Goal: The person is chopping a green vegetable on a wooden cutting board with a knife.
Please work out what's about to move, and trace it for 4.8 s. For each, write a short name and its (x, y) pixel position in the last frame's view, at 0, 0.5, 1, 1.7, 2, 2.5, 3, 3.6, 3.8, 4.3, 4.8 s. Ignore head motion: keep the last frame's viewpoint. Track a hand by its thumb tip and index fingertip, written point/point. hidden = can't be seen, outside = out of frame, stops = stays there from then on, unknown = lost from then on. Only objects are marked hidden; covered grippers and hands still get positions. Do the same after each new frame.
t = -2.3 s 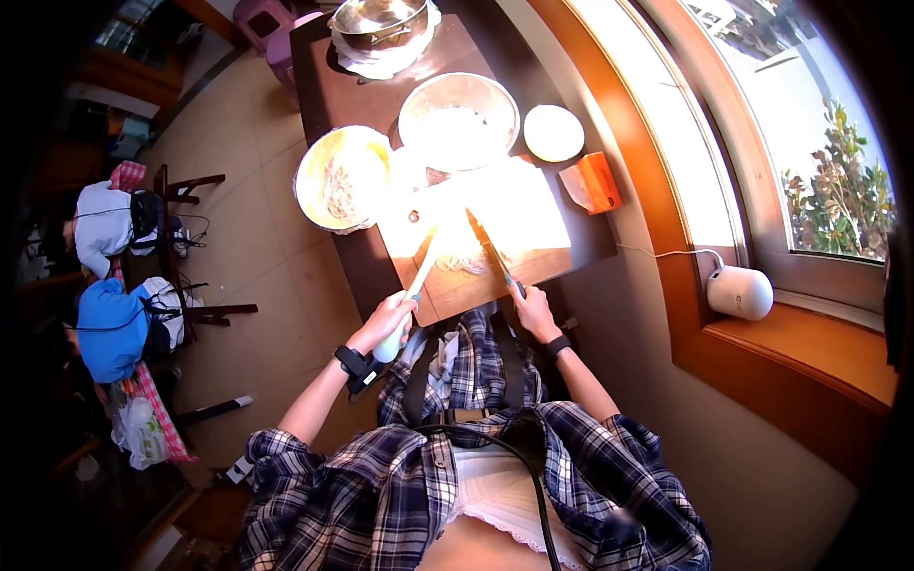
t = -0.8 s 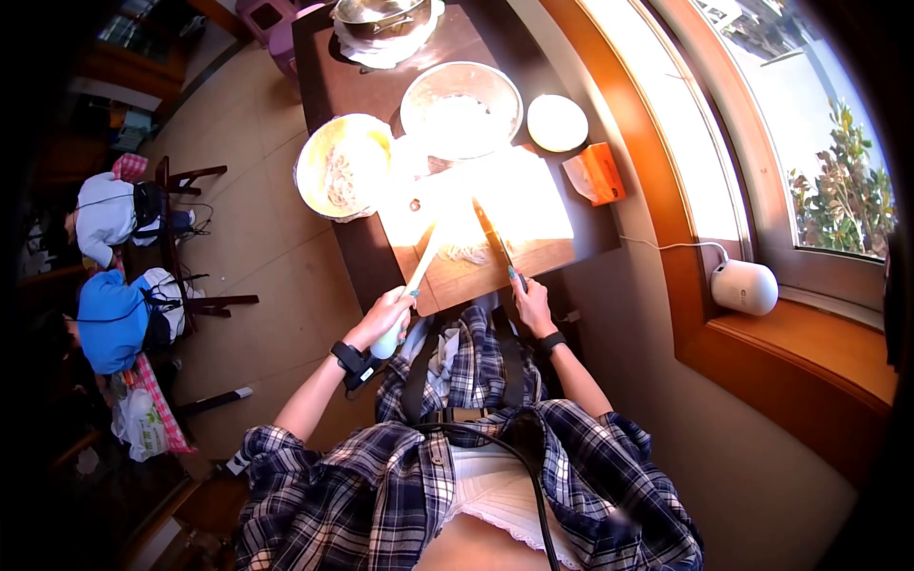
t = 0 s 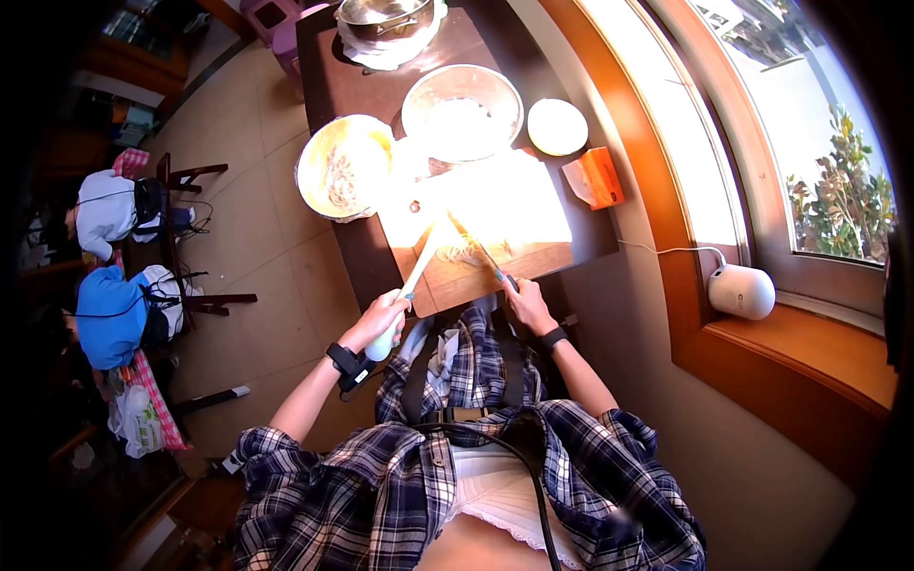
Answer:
right hand: (501, 272)/(515, 296) (499, 273)/(514, 289) (500, 272)/(517, 293) (514, 271)/(523, 291) (501, 271)/(505, 277) (499, 271)/(512, 292) stops

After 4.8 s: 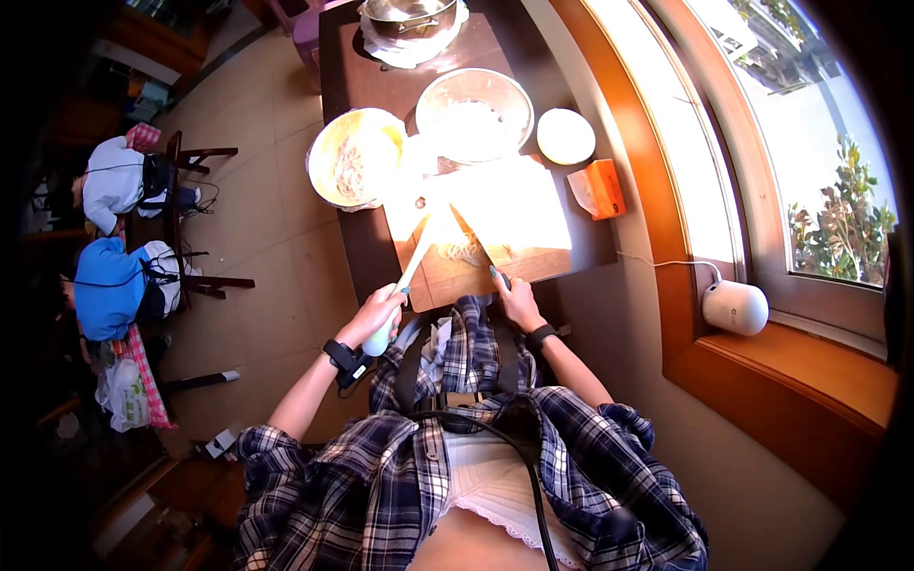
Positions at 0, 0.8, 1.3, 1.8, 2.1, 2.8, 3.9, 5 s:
kitchen knife with dark handle: (483, 250) (486, 249) (510, 249) (516, 267) (522, 273) (536, 262) (525, 254) (516, 245)
mint green spatula: (406, 277) (404, 273) (431, 281) (438, 280) (427, 270) (399, 267) (417, 275) (415, 283)
left hand: (405, 292)/(402, 300) (404, 288)/(402, 298) (418, 293)/(413, 307) (441, 279)/(428, 293) (431, 271)/(421, 283) (402, 264)/(395, 275) (414, 279)/(409, 295) (416, 285)/(411, 299)
right hand: (494, 271)/(505, 290) (500, 271)/(511, 295) (515, 272)/(532, 274) (520, 288)/(542, 283) (531, 300)/(552, 291) (570, 289)/(549, 305) (557, 271)/(538, 288) (535, 268)/(536, 282)

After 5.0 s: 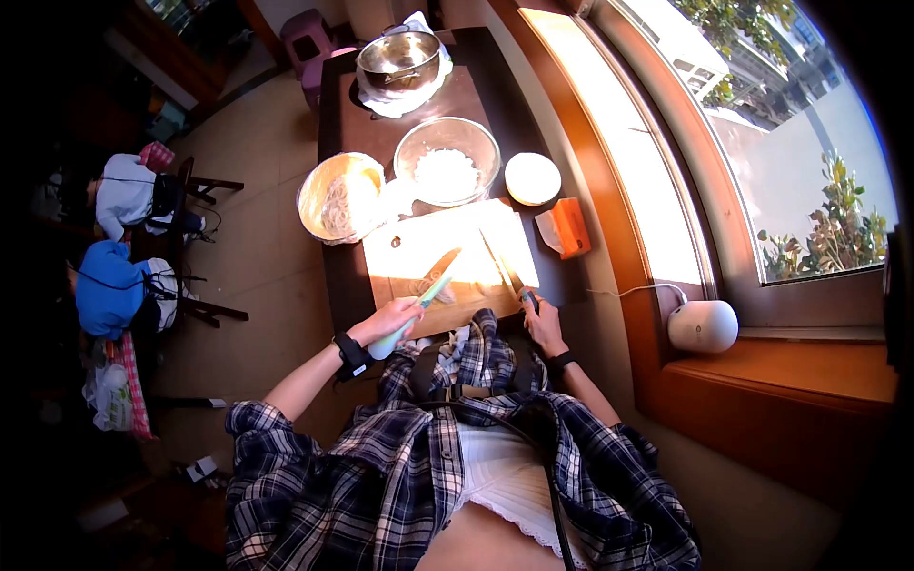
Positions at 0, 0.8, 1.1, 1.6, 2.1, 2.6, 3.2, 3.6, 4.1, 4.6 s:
kitchen knife with dark handle: (508, 273) (508, 277) (508, 276) (507, 275) (511, 272) (498, 297) (509, 294) (506, 293) (502, 297) (512, 287)
mint green spatula: (421, 303) (428, 301) (433, 305) (431, 306) (419, 305) (418, 300) (411, 298) (408, 301) (405, 303) (393, 307)
left hand: (423, 304)/(418, 316) (426, 304)/(422, 320) (427, 309)/(424, 325) (426, 313)/(420, 327) (423, 313)/(412, 317) (405, 309)/(398, 302) (396, 309)/(391, 300) (391, 309)/(387, 304) (387, 308)/(384, 305) (380, 307)/(371, 304)
right hand: (525, 292)/(526, 306) (532, 294)/(516, 306) (532, 292)/(516, 304) (532, 289)/(516, 305) (536, 286)/(523, 306) (525, 307)/(541, 327) (530, 306)/(541, 323) (530, 304)/(537, 321) (527, 305)/(537, 325) (537, 296)/(544, 319)

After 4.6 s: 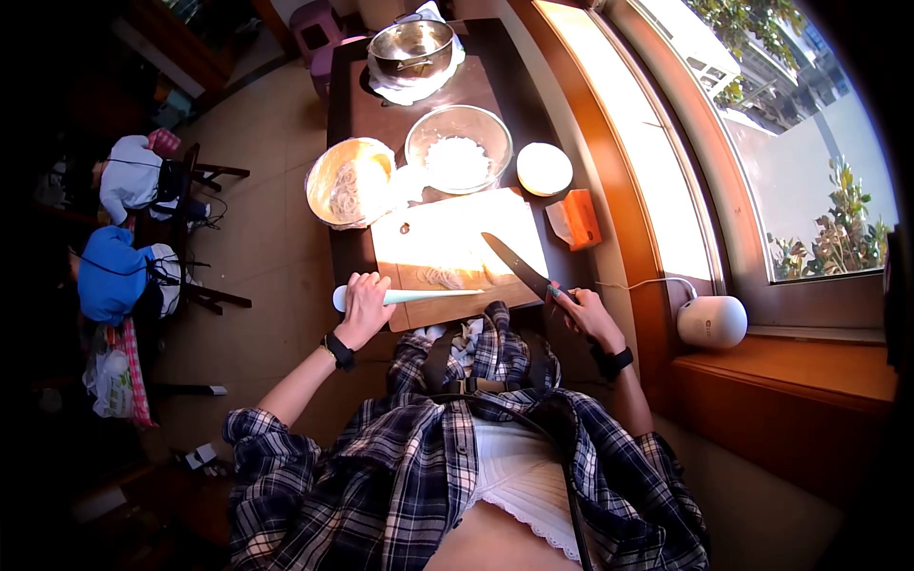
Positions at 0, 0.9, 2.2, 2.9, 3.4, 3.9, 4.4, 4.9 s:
kitchen knife with dark handle: (530, 277) (522, 290) (526, 289) (543, 285) (526, 295) (537, 296) (536, 299) (543, 295)
mint green spatula: (407, 295) (405, 271) (412, 275) (408, 273) (410, 276) (404, 276) (385, 286) (391, 290)
left hand: (393, 295)/(384, 291) (392, 280)/(386, 270) (399, 286)/(391, 293) (398, 281)/(392, 271) (390, 280)/(393, 268) (386, 279)/(386, 269) (390, 289)/(381, 284) (391, 294)/(384, 291)
right hand: (555, 288)/(561, 311) (548, 300)/(549, 318) (555, 315)/(568, 302) (573, 315)/(571, 318) (561, 312)/(562, 327) (564, 309)/(568, 325) (568, 310)/(555, 329) (562, 320)/(563, 327)

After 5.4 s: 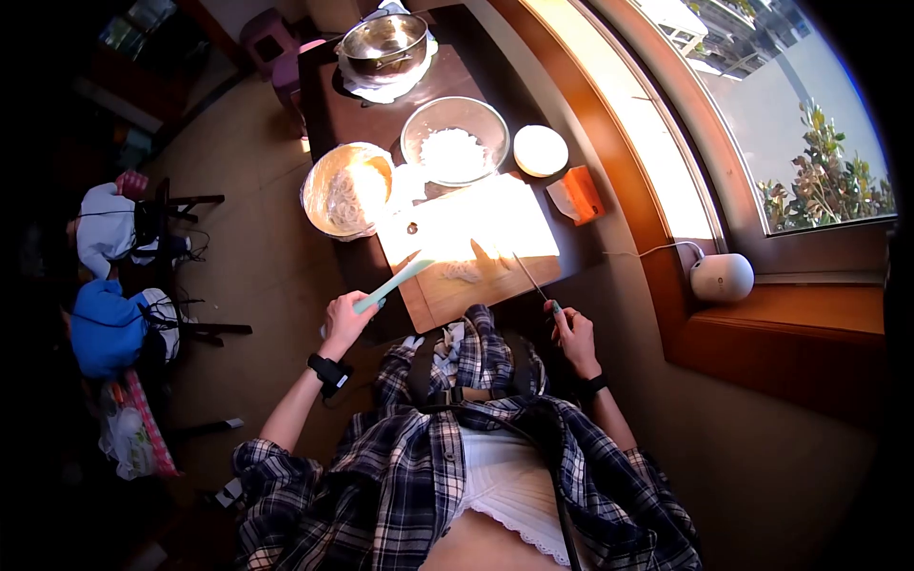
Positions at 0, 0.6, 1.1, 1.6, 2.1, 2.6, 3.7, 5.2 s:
kitchen knife with dark handle: (534, 281) (518, 283) (512, 273) (498, 274) (499, 266) (523, 270) (516, 273) (525, 282)
mint green spatula: (378, 294) (393, 281) (404, 283) (378, 291) (372, 298) (383, 282) (378, 300) (394, 284)
left hand: (375, 303)/(368, 298) (392, 286)/(387, 281) (396, 292)/(389, 284) (371, 300)/(364, 294) (365, 308)/(358, 302) (379, 288)/(374, 282) (371, 311)/(365, 304) (391, 291)/(386, 285)
right hand: (554, 307)/(552, 317) (538, 296)/(546, 308) (537, 285)/(542, 299) (524, 280)/(542, 291) (527, 275)/(540, 289) (550, 290)/(555, 304) (540, 285)/(559, 290) (553, 295)/(565, 307)

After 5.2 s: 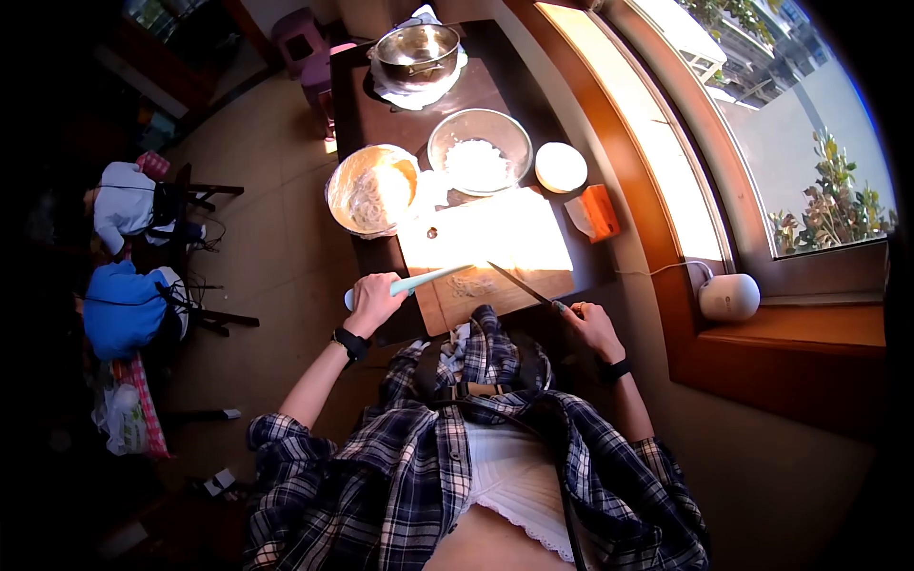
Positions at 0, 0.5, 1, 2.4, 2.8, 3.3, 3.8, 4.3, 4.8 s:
kitchen knife with dark handle: (533, 291) (520, 292) (516, 294) (502, 293) stops
right hand: (559, 306)/(569, 319) (526, 319)/(531, 325) (524, 318)/(527, 328) (512, 311)/(517, 322) stops

